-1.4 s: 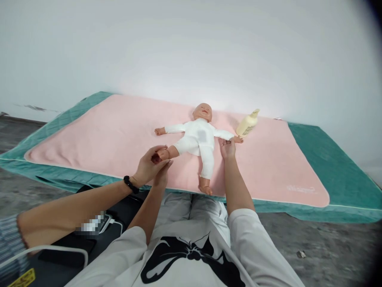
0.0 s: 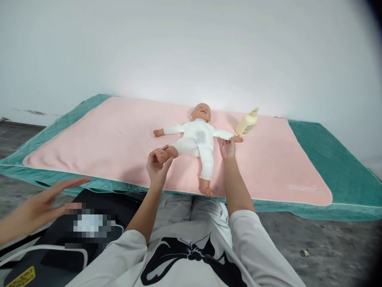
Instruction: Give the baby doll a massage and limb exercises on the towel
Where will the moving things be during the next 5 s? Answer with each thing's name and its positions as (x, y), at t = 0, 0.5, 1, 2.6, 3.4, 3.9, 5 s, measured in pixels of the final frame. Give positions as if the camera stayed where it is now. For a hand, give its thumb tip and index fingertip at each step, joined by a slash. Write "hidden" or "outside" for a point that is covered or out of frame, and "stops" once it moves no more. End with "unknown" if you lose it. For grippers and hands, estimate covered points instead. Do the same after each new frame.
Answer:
left hand: (174, 158)/(165, 150) (181, 146)/(173, 135) (187, 142)/(179, 134) (169, 172)/(158, 165) (169, 178)/(162, 169) (168, 175)/(161, 167) (178, 153)/(171, 143)
right hand: (232, 137)/(228, 134) (237, 137)/(229, 133) (222, 135)/(229, 128) (230, 136)/(234, 131) (234, 137)/(235, 134) unknown

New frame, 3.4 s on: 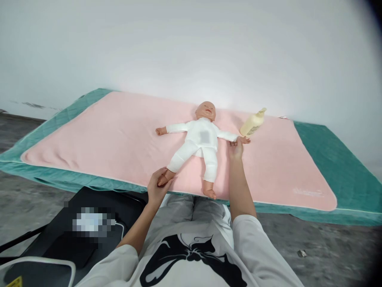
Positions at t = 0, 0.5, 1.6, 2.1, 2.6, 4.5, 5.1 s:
left hand: (172, 179)/(165, 170) (171, 176)/(164, 167) (183, 154)/(175, 143) (196, 144)/(195, 135) (197, 144)/(196, 135) (174, 180)/(165, 173) (187, 162)/(175, 152)

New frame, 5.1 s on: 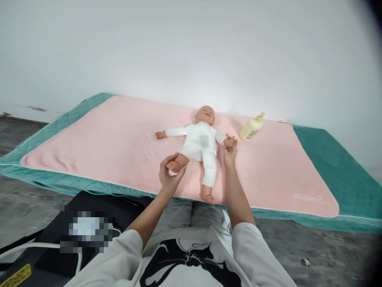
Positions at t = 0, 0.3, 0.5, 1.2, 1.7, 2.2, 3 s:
left hand: (186, 166)/(173, 156) (193, 160)/(183, 149) (195, 158)/(187, 148) (194, 160)/(183, 150) (182, 176)/(171, 167) (179, 186)/(171, 181) (177, 180)/(166, 174)
right hand: (223, 143)/(228, 135) (215, 147)/(220, 137) (212, 149)/(216, 139) (214, 148)/(218, 137) (236, 140)/(239, 136) (237, 143)/(245, 140) unknown

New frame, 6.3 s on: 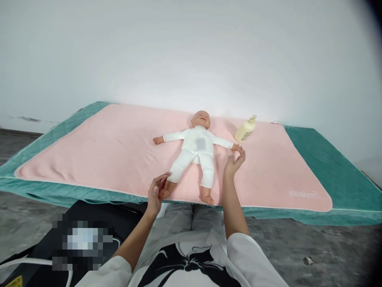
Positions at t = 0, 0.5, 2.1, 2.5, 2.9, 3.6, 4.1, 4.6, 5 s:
left hand: (156, 186)/(166, 177) (173, 192)/(166, 178) (162, 130)/(161, 130) (169, 122)/(166, 123) (192, 130)/(189, 126) (197, 140)/(194, 134) (170, 125)/(169, 126) unknown
right hand: (231, 157)/(240, 150) (210, 201)/(221, 186) (215, 196)/(224, 189) (224, 191)/(237, 184) (224, 170)/(238, 160) (216, 158)/(228, 147) (227, 173)/(238, 165) (221, 194)/(230, 185) (217, 195)/(224, 187)

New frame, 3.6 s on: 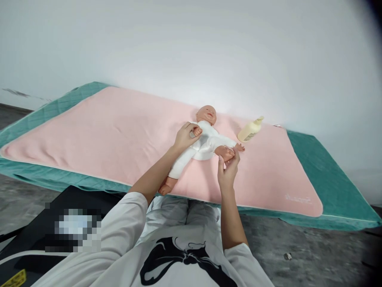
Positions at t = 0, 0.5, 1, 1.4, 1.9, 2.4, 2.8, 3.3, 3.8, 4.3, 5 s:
left hand: (202, 136)/(200, 129) (174, 117)/(173, 118) unknown
right hand: (221, 157)/(234, 147) (230, 173)/(242, 166) (221, 193)/(230, 185) (216, 193)/(224, 186) (224, 188)/(239, 181) (225, 178)/(240, 169) (223, 170)/(237, 160) (221, 164)/(233, 155) (223, 173)/(234, 165) (220, 192)/(230, 183) (217, 194)/(225, 185)

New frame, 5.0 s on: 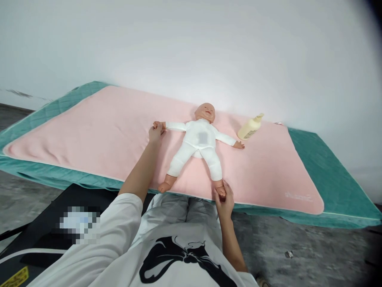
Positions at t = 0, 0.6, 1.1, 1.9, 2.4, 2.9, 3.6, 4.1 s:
left hand: (161, 122)/(160, 125) (192, 133)/(190, 125) (196, 146)/(198, 136) (183, 129)/(180, 121) (160, 118)/(163, 122) unknown
right hand: (216, 191)/(224, 182) (221, 177)/(232, 168) (217, 163)/(227, 151) (220, 174)/(228, 164) (220, 183)/(228, 174) (216, 189)/(224, 179) (222, 182)/(230, 172) (220, 168)/(238, 157)

